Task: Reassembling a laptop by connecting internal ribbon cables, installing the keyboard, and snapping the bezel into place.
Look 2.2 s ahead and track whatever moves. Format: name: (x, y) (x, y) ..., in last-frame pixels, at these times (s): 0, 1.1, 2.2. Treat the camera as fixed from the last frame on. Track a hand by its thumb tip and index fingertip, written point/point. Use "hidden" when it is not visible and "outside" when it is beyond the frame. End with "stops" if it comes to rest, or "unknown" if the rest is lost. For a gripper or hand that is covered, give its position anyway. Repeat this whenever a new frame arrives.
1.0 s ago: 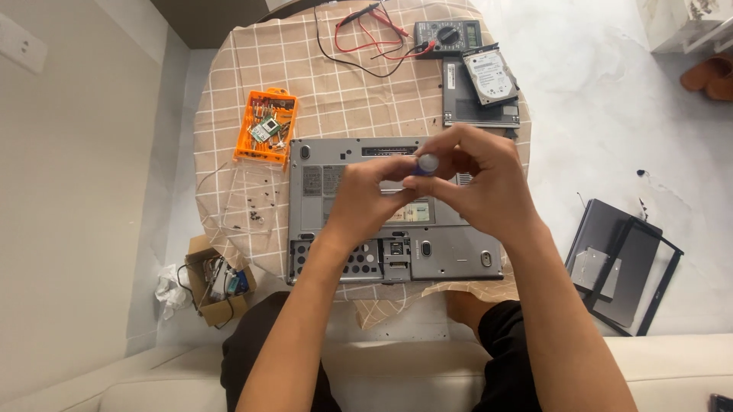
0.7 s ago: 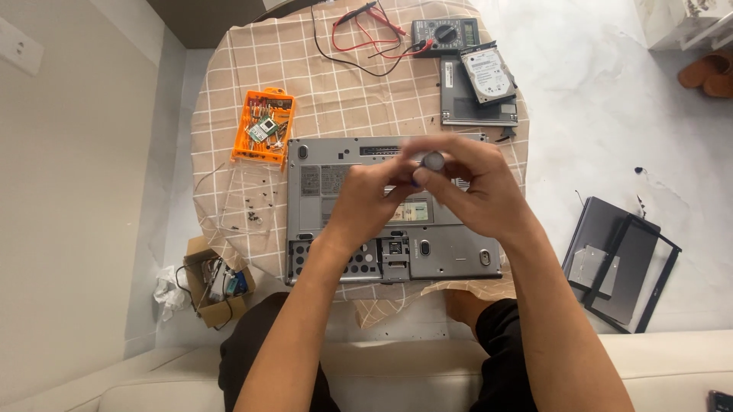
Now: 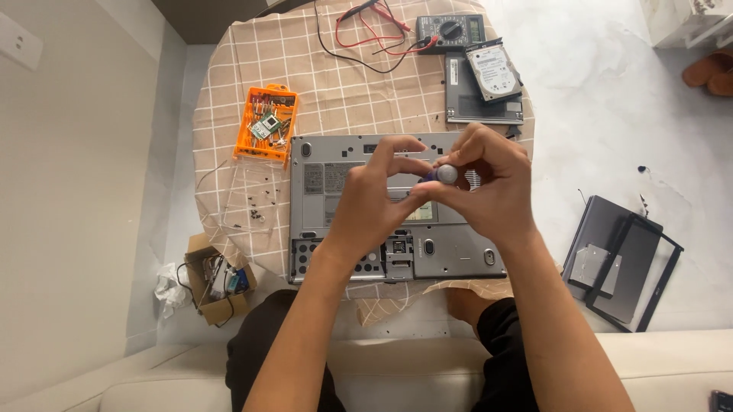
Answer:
right hand: (416, 189)/(443, 168) (409, 179)/(436, 154) (408, 175)/(464, 166)

